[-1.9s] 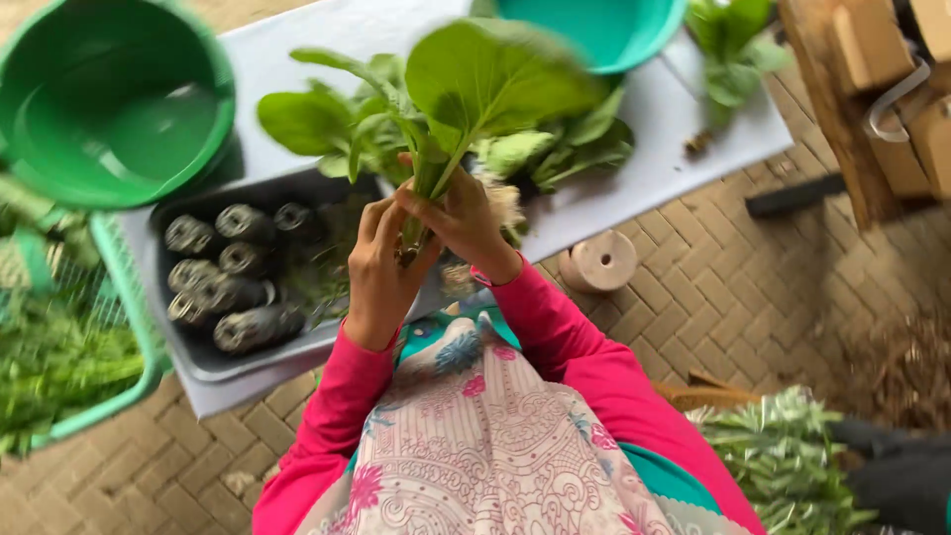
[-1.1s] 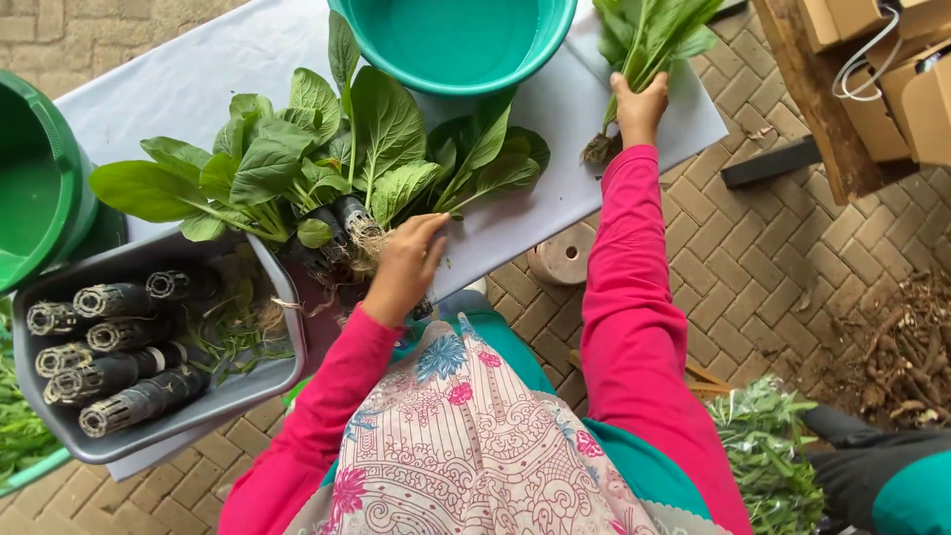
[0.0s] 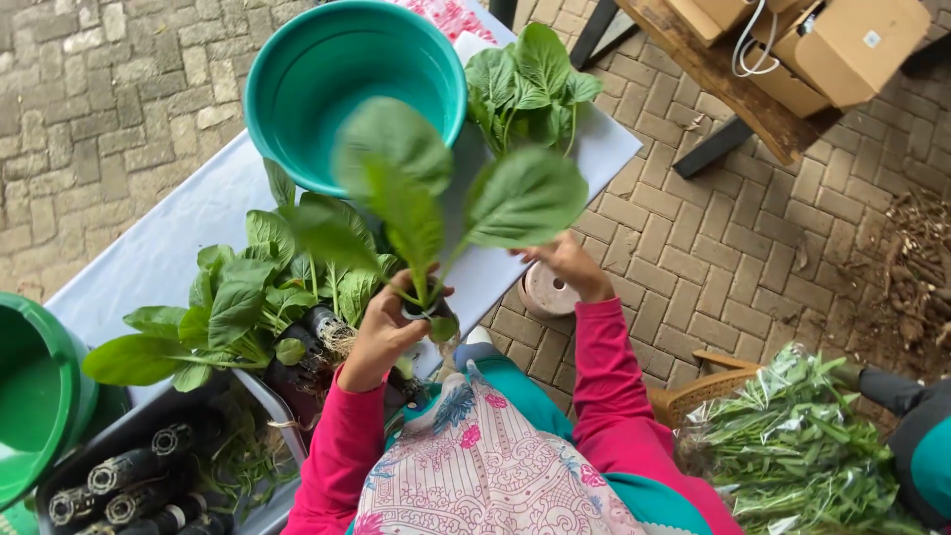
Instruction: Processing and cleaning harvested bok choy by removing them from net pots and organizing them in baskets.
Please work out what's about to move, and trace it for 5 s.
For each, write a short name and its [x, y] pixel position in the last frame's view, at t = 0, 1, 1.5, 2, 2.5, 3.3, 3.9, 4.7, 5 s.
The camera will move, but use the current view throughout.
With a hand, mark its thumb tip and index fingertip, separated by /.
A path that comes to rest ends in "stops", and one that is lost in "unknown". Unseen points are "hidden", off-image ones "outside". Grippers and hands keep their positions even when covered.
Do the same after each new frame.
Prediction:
bok choy plant: [428, 215] outside outside outside outside outside outside outside outside
black net pot: [431, 309] [196, 424] [180, 451] [201, 423] [206, 428] [198, 429] [126, 506] [242, 401] [203, 394]
left hand: [433, 325]/[434, 271] [110, 504]/[49, 489] outside/[31, 534] [128, 508]/[60, 513] [117, 522]/[67, 505] [115, 514]/[70, 504] outside outside outside
right hand: [526, 252]/[518, 234] [183, 416]/[185, 418] [126, 464]/[109, 470] [163, 429]/[144, 437] [167, 436]/[179, 447] [179, 460]/[194, 462] [238, 467]/[231, 456] [195, 432]/[189, 418] [157, 438]/[124, 418]

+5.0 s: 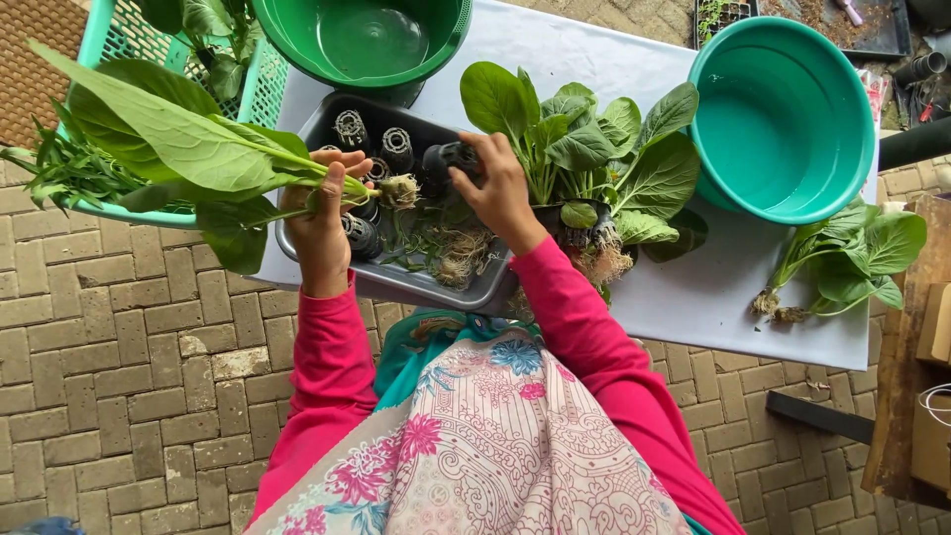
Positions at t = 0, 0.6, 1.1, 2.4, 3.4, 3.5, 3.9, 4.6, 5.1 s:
bok choy plant: [223, 156] [233, 148] [320, 134] [408, 125] [577, 153] [701, 215] outside [879, 275] [879, 275]
black net pot: [450, 162] [452, 156] [436, 177] stops
left hand: [335, 168]/[336, 153] [343, 168]/[346, 151] [411, 193]/[393, 147] [476, 211]/[445, 181] [597, 260]/[593, 229] [680, 303]/[709, 275] [783, 295]/[806, 260] [621, 254]/[625, 238] [599, 259]/[607, 226]
right hand: [455, 172]/[465, 136] [440, 174]/[443, 137] [418, 210]/[426, 195] [464, 249]/[483, 231] [603, 283]/[616, 228] [660, 295]/[683, 255] [884, 314]/[895, 306] [754, 240]/[746, 234] [604, 236]/[627, 232]

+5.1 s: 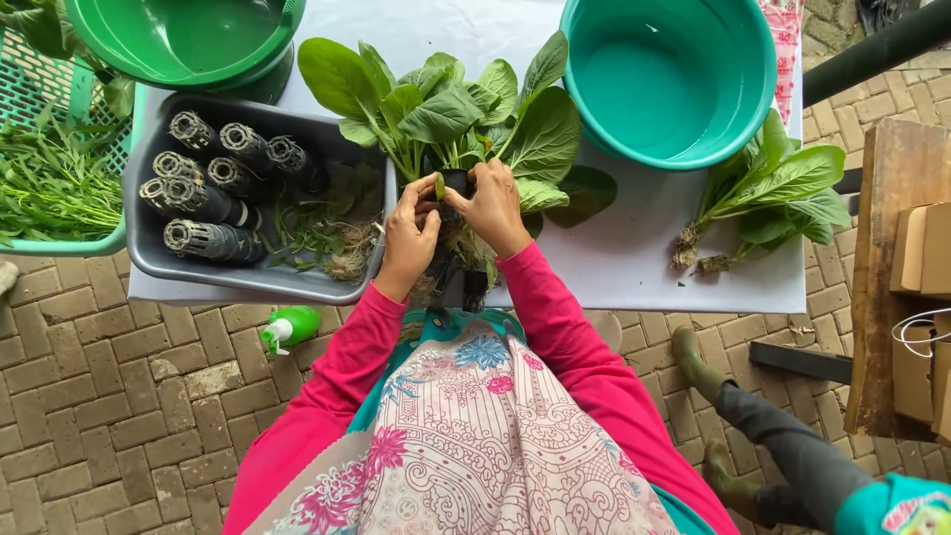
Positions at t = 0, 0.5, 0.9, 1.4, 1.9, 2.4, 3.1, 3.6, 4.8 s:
bok choy plant: [431, 116] [437, 104] [448, 94] [486, 77] [604, 36] [427, 54] [36, 129] [95, 187] [55, 206]
black net pot: [455, 186] [468, 164] [479, 154] [520, 176] [609, 197] [478, 209] [201, 134] [226, 179] [222, 176]
bok choy plant: [354, 92] [354, 92] [365, 108] [383, 51] [294, 46] [362, 145] [353, 114] stops
black net pot: hidden hidden hidden [340, 150] [351, 169] [354, 180] [359, 201] stops
left hand: [434, 212]/[433, 177] [410, 192]/[405, 159] [432, 199]/[401, 148] [340, 152]/[309, 89] [364, 174]/[346, 126] [401, 214]/[414, 180] [194, 162]/[117, 74] [210, 193]/[155, 146] [201, 187]/[135, 140]
right hand: [446, 190]/[473, 183] [462, 160]/[479, 158] [491, 151]/[485, 148] [525, 168]/[528, 155] [628, 202]/[623, 168] [484, 223]/[500, 159] [244, 160]/[243, 150] [259, 194]/[270, 202] [363, 217]/[372, 203]

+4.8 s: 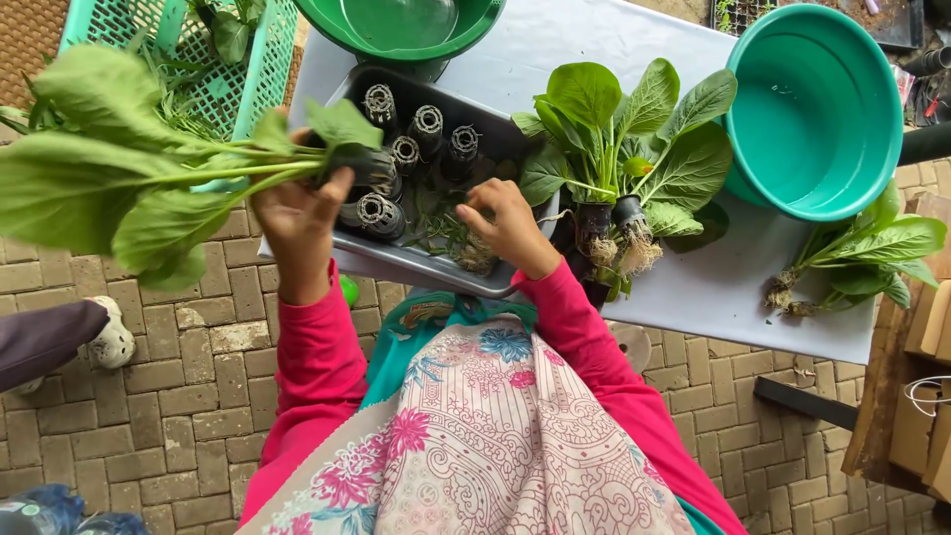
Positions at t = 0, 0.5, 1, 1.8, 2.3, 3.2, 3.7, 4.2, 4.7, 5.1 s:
bok choy plant: [156, 166] [229, 188] [90, 195] hidden hidden outside hidden [16, 248] [298, 225] [737, 278]
black net pot: [361, 166] [447, 189] [457, 137] [428, 142] stops
left hand: [346, 178]/[284, 117] [350, 159]/[365, 128] [301, 154]/[309, 119] [336, 158]/[334, 126] [360, 160]/[355, 126] [361, 176]/[366, 135] [360, 200]/[343, 130] [394, 215]/[380, 144] [385, 219]/[375, 151] [443, 235]/[449, 171]
right hand: [464, 218]/[473, 204] [469, 197]/[464, 173] [466, 141]/[475, 91] [363, 202]/[375, 169] [392, 188]/[396, 164] [429, 176]/[432, 178] [464, 194]/[474, 200] [418, 219]/[421, 203] [453, 205]/[458, 204] [479, 239]/[491, 216]

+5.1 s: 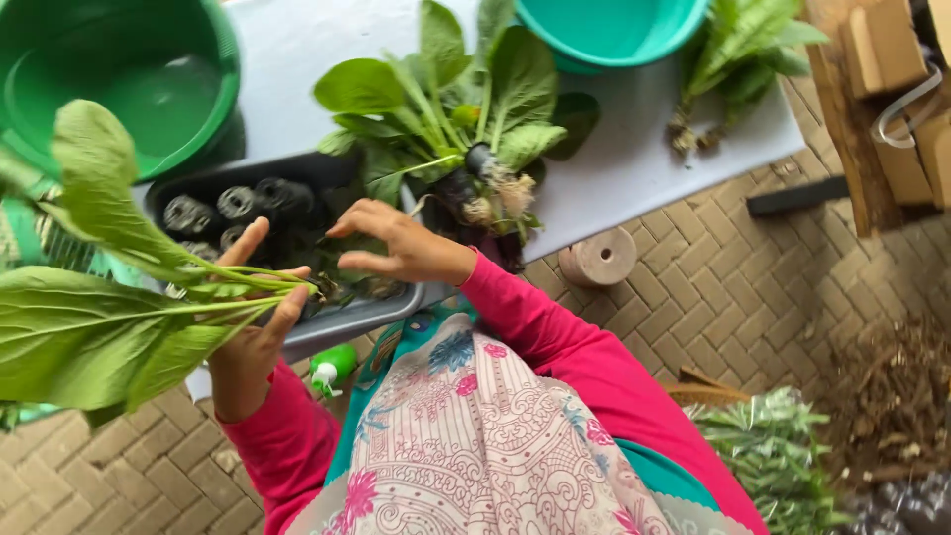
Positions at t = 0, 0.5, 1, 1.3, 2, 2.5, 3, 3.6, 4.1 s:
bok choy plant: [126, 282] [724, 31] [715, 38] [732, 60] stops
bok choy plant: [389, 113] [389, 113] [389, 113] [331, 139] [328, 125] [416, 93] [368, 117] [167, 228] [149, 266]
black net pot: [453, 190] [453, 190] [412, 205] [396, 211] [381, 211] [439, 222] [431, 227] [354, 220] [335, 233]
left hand: [301, 285]/[259, 229] [502, 209]/[472, 185] [431, 219]/[405, 214] [419, 204]/[386, 217] [381, 216]/[385, 192] [451, 241]/[425, 191] [463, 231]/[435, 188] [370, 231]/[319, 194] [353, 244]/[292, 210]
right hand: [347, 264]/[346, 237] [589, 143]/[591, 134] [639, 85]/[661, 85] [469, 149]/[473, 135] [429, 177]/[413, 179] [445, 148]/[408, 123] [418, 204]/[401, 159] [387, 193]/[366, 188] [404, 185]/[375, 182]

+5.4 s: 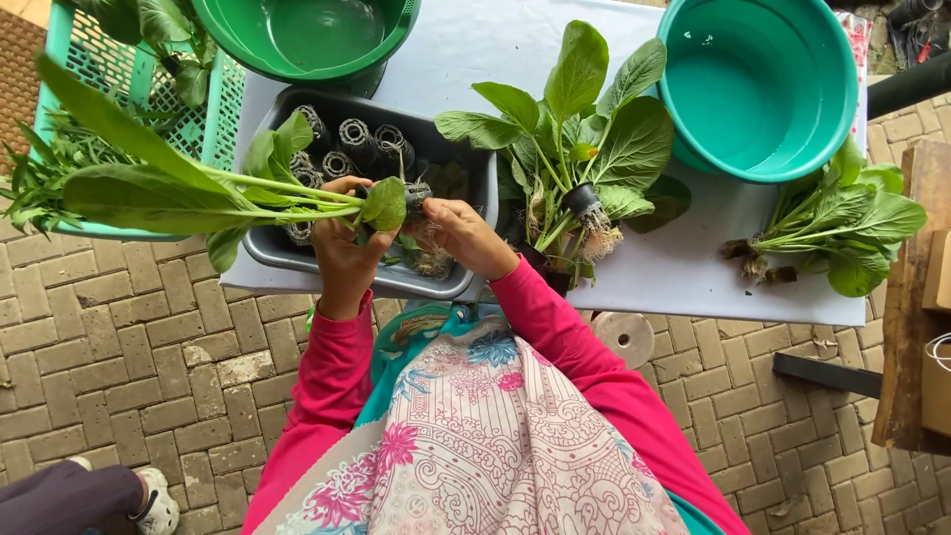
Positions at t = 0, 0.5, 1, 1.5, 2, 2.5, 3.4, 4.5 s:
bok choy plant: [215, 181] [222, 175] [173, 188] [160, 194] [186, 185] [162, 166] [98, 194] [326, 124]
black net pot: [394, 205] [390, 193] [362, 208] [343, 207] [364, 209] [392, 189] [364, 152] hidden
left hand: [395, 222]/[365, 181] [398, 219]/[365, 180] [364, 227]/[332, 195] [351, 229]/[316, 195] [368, 230]/[332, 181] [268, 192]/[291, 164] [226, 214]/[243, 183] [388, 187]/[408, 162]
right hand: [432, 200]/[405, 211] [422, 198]/[425, 220] [451, 185]/[435, 187] [442, 205]/[453, 208] [408, 227]/[398, 189] [425, 195]/[420, 178] [357, 181]/[349, 145] [420, 195]/[424, 187]

